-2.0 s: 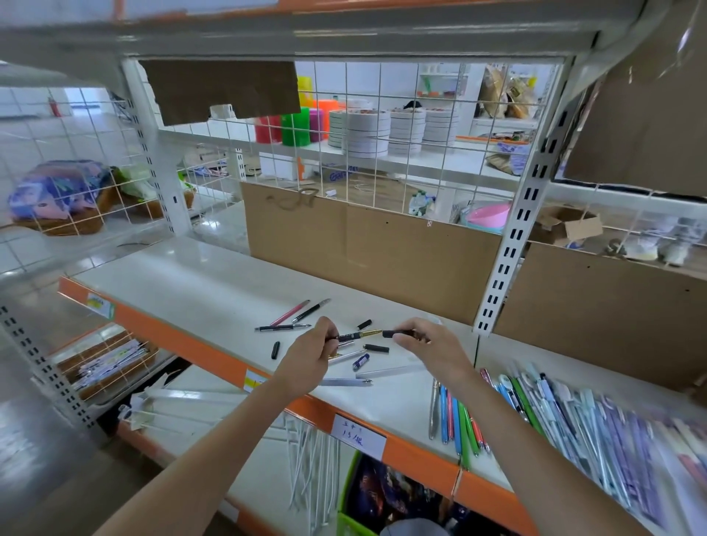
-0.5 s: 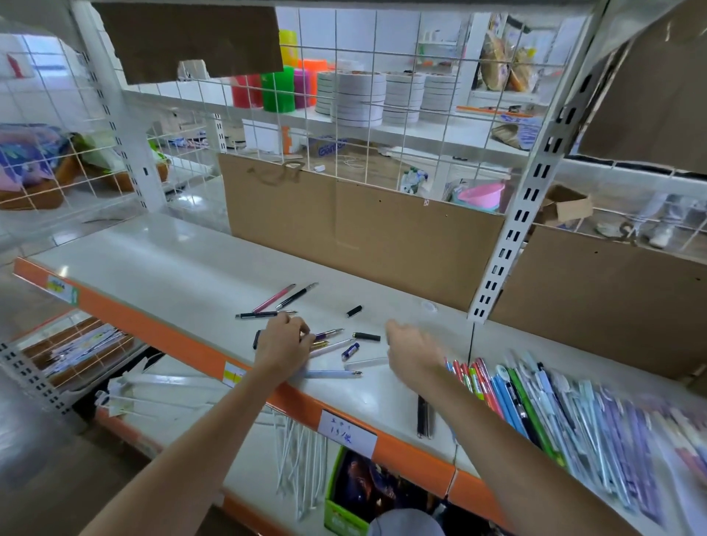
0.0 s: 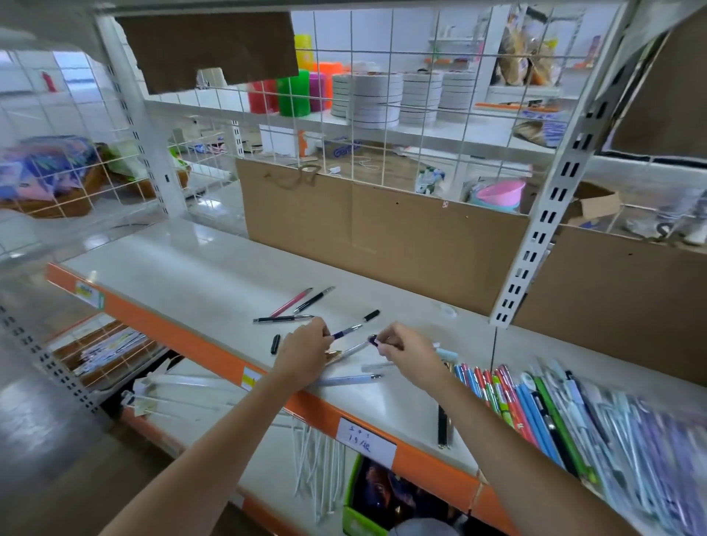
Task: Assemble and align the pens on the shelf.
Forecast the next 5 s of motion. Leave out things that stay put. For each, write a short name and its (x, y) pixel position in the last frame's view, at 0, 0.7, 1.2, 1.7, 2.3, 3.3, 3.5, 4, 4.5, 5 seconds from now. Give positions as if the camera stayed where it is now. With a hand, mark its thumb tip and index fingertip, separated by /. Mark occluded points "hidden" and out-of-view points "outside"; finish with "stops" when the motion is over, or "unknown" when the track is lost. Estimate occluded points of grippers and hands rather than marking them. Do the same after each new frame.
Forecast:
dark blue pen: (344, 332) (368, 348) (371, 377) (400, 380) (449, 415) stops
dark blue pen cap: (373, 340) (402, 341) hidden hidden hidden hidden hidden hidden hidden hidden
light blue pen: (348, 379) (348, 379) hidden hidden (346, 370) (383, 366) (388, 367) (390, 381) (367, 389) (374, 408)
light blue pen cap: (446, 354) hidden hidden hidden hidden (431, 356) (428, 360) (423, 372) (441, 371) (427, 388)
left hand: (326, 330)/(325, 334) (344, 349)/(347, 352) (358, 388)/(353, 394) (389, 378)/(375, 386) (331, 365)/(327, 361) (364, 366)/(362, 366) (372, 370)/(374, 369) (367, 388)/(368, 389) (349, 384)/(356, 377) (365, 374)/(361, 366)
right hand: (381, 344)/(376, 340) (411, 334)/(417, 335) (397, 364)/(393, 375) (412, 349)/(411, 357) (451, 363)/(446, 354) (420, 354)/(411, 349) (414, 363)/(405, 358) (413, 355)/(417, 366) (439, 376)/(433, 367) (449, 350)/(437, 347)

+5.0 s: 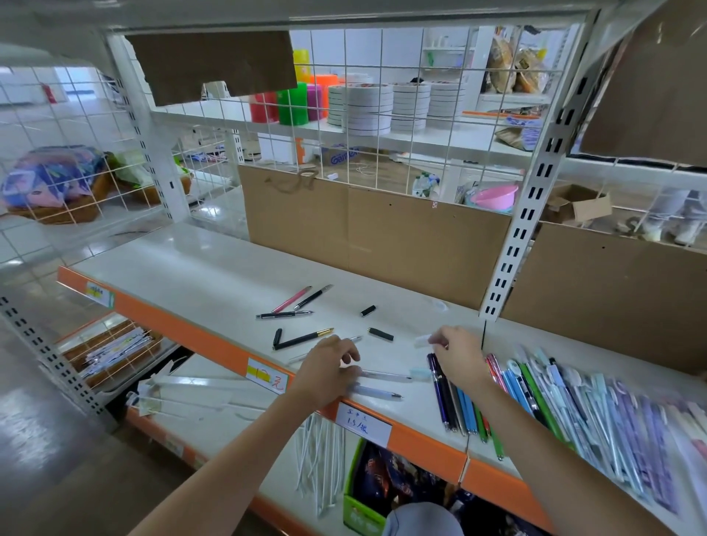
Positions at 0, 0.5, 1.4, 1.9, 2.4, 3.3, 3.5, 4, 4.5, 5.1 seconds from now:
light blue pen: (372, 392) (372, 392) (372, 392) (372, 392) (372, 392) (372, 392) (372, 392) (371, 387) (351, 341) (398, 347)
translucent white pen: (383, 376) (370, 342) (376, 353) (387, 345) (387, 345) (387, 345) (387, 345) (387, 345) (389, 341) (432, 366)
translucent white pen: (323, 349) (323, 349) (323, 349) (349, 320) (364, 301) (373, 330) (385, 329) (412, 334) (424, 378) (424, 378)
clear pen cap: (423, 340) (408, 343) (396, 351) (434, 342) hidden hidden hidden hidden hidden hidden
clear pen cap: (439, 305) (439, 305) (439, 305) (438, 306) (424, 301) (387, 334) (402, 324) (431, 302) hidden hidden
left hand: (361, 362)/(358, 355) (350, 346)/(349, 350) (356, 350)/(359, 353) (344, 334)/(338, 329) (351, 331)/(350, 334) (344, 342)/(359, 347) (361, 338)/(368, 348) (359, 382)/(358, 378) (342, 340)/(339, 343) (369, 331)/(376, 324)
right hand: (440, 339)/(429, 337) (403, 343)/(401, 343) (394, 351)/(390, 354) (443, 312)/(437, 316) (424, 302)/(421, 302) (387, 326)/(381, 336) (391, 316)/(394, 333) (416, 312)/(422, 313) (403, 345)/(398, 333) (429, 370)/(421, 364)

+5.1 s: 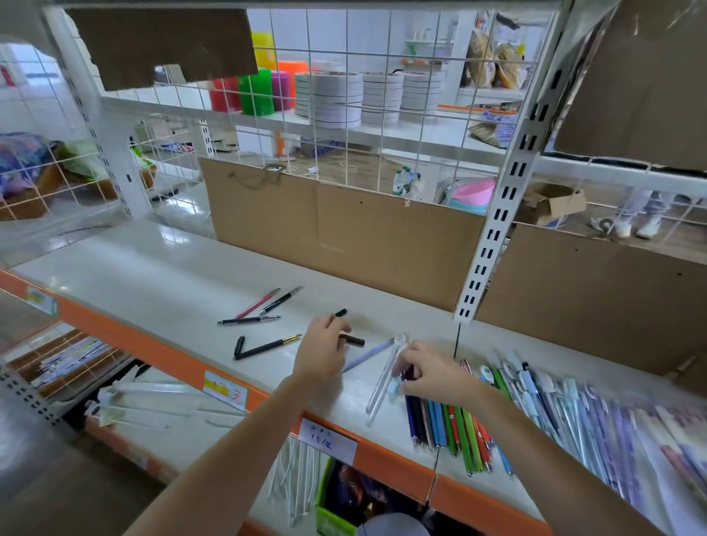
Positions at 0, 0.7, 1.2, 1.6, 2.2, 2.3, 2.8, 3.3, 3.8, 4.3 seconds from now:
light blue pen: (368, 355) (363, 359) (350, 358) (343, 359) (361, 353) (369, 383) (395, 412) stops
light blue pen cap: (394, 387) (393, 363) (391, 346) (387, 345) (381, 330) (361, 335) hidden hidden hidden hidden
black pen with gold tip: (268, 347) (268, 347) (268, 347) (268, 347) (268, 347) (268, 347) (274, 344) (292, 351) (320, 350) (330, 357)
left hand: (338, 337)/(346, 329) (352, 357)/(350, 354) (333, 357)/(331, 360) (326, 357)/(323, 365) (350, 366)/(341, 373) (365, 375)/(358, 379) (279, 334)/(276, 323) (297, 346)/(298, 342) (316, 347)/(317, 348) (334, 352)/(329, 362)
right hand: (399, 379)/(391, 373) (374, 368)/(367, 363) (389, 346)/(384, 347) (384, 347)/(378, 347) (366, 337)/(369, 345) (355, 341)/(366, 354) (372, 337)/(365, 330) (363, 347)/(362, 341) (354, 335)/(357, 329) (346, 340)/(344, 346)

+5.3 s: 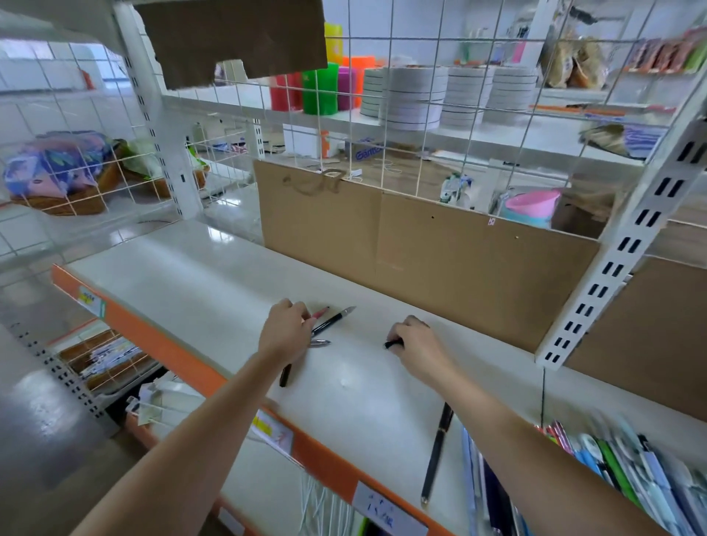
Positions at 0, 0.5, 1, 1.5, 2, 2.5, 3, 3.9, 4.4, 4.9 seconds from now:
pink pen: (316, 315) (338, 319) (383, 328) (383, 328) hidden hidden hidden hidden hidden hidden
black pen with silver tip: (330, 322) (376, 333) (374, 374) (374, 374) (366, 372) (368, 375) (365, 362) (363, 364) (428, 438) (428, 438)
black pen with silver tip: (313, 344) (313, 344) (300, 343) (309, 355) (271, 373) (271, 373) (271, 373) (271, 373) (298, 346) (343, 441)
short black pen cap: (393, 343) (395, 335) (391, 344) (379, 347) (380, 355) (404, 360) (401, 353) (387, 353) hidden hidden
plain black pen cap: (285, 376) (285, 376) (285, 376) (285, 376) (285, 376) (285, 376) (285, 376) (285, 376) (285, 376) (313, 387)
left hand: (310, 315)/(306, 317) (364, 336)/(370, 335) (310, 335)/(317, 329) (305, 347)/(308, 342) (344, 359)/(344, 356) (365, 372)/(361, 364) (354, 364)/(353, 367) (355, 355)/(346, 366) (293, 337)/(286, 333) (332, 386)/(316, 364)
right hand: (393, 340)/(389, 336) (388, 333)/(390, 331) (390, 342)/(391, 343) (382, 345)/(383, 346) (386, 357)/(378, 352) (398, 351)/(403, 346) (406, 343)/(413, 342) (381, 351)/(374, 359) (437, 383)/(436, 387) (370, 389)/(366, 380)

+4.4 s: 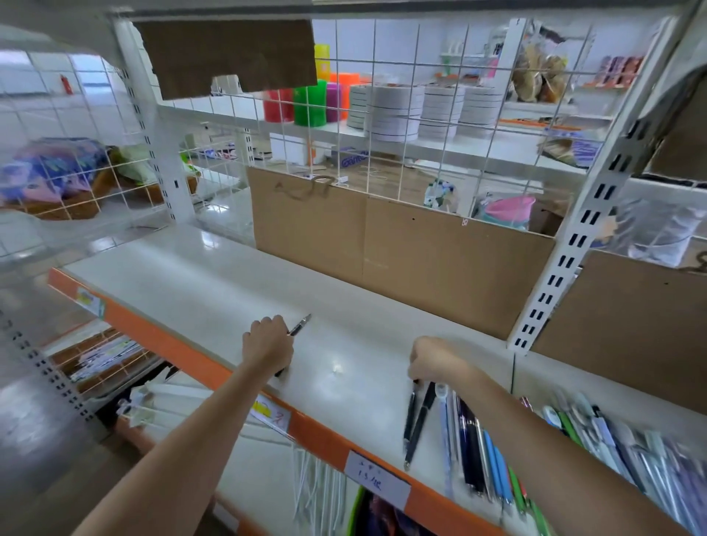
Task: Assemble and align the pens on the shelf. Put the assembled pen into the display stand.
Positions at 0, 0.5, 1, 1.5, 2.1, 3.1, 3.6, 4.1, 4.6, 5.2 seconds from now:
black pen with silver tip: (296, 328) (338, 393) (414, 404) (515, 443) (595, 468) hidden hidden hidden hidden hidden
plain black pen cap: (278, 371) (306, 375) (337, 378) (384, 372) (411, 378) hidden hidden hidden hidden hidden
left hand: (287, 331)/(280, 328) (324, 373)/(309, 354) (335, 375)/(332, 379) (375, 361)/(378, 365) (403, 374)/(409, 375) (497, 427)/(490, 428) (704, 516)/(688, 483) outside outside outside
right hand: (419, 368)/(418, 371) (359, 374)/(355, 367) (392, 370)/(392, 366) (421, 355)/(415, 351) (433, 357)/(428, 355) (570, 449)/(530, 425) outside outside outside outside

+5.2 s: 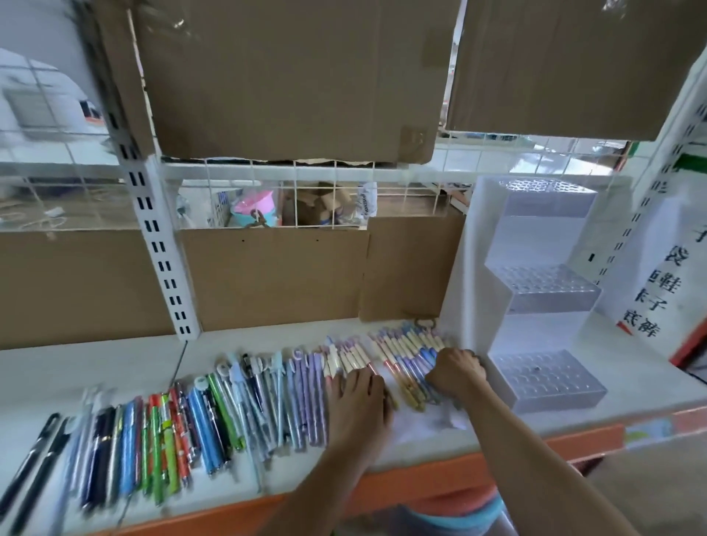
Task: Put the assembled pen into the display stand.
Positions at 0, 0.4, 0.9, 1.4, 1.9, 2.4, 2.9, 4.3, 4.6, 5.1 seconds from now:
bunch of cream and blue pens: (425, 348) (425, 330) (419, 311) (471, 348) (483, 296) (566, 191) (527, 168) (462, 172) (456, 160) (445, 147)
cream pen with blue cap: hidden hidden hidden hidden hidden hidden (579, 159) (484, 163) (475, 155) (501, 132)
left hand: (383, 389)/(378, 392) (410, 367)/(396, 364) (446, 305)/(443, 313) (472, 358)/(478, 353) (491, 307)/(493, 308) (618, 178)/(600, 201) (573, 163)/(571, 179) (498, 174)/(517, 182) (500, 164)/(512, 170) (486, 147)/(496, 153)
right hand: (437, 375)/(445, 362) (453, 366)/(453, 363) (454, 385)/(461, 366) (515, 346)/(501, 339) (485, 277)/(489, 284) (567, 158)/(577, 149) (553, 162)/(576, 170) (497, 166)/(495, 170) (485, 157)/(479, 166) (502, 150)/(505, 152)

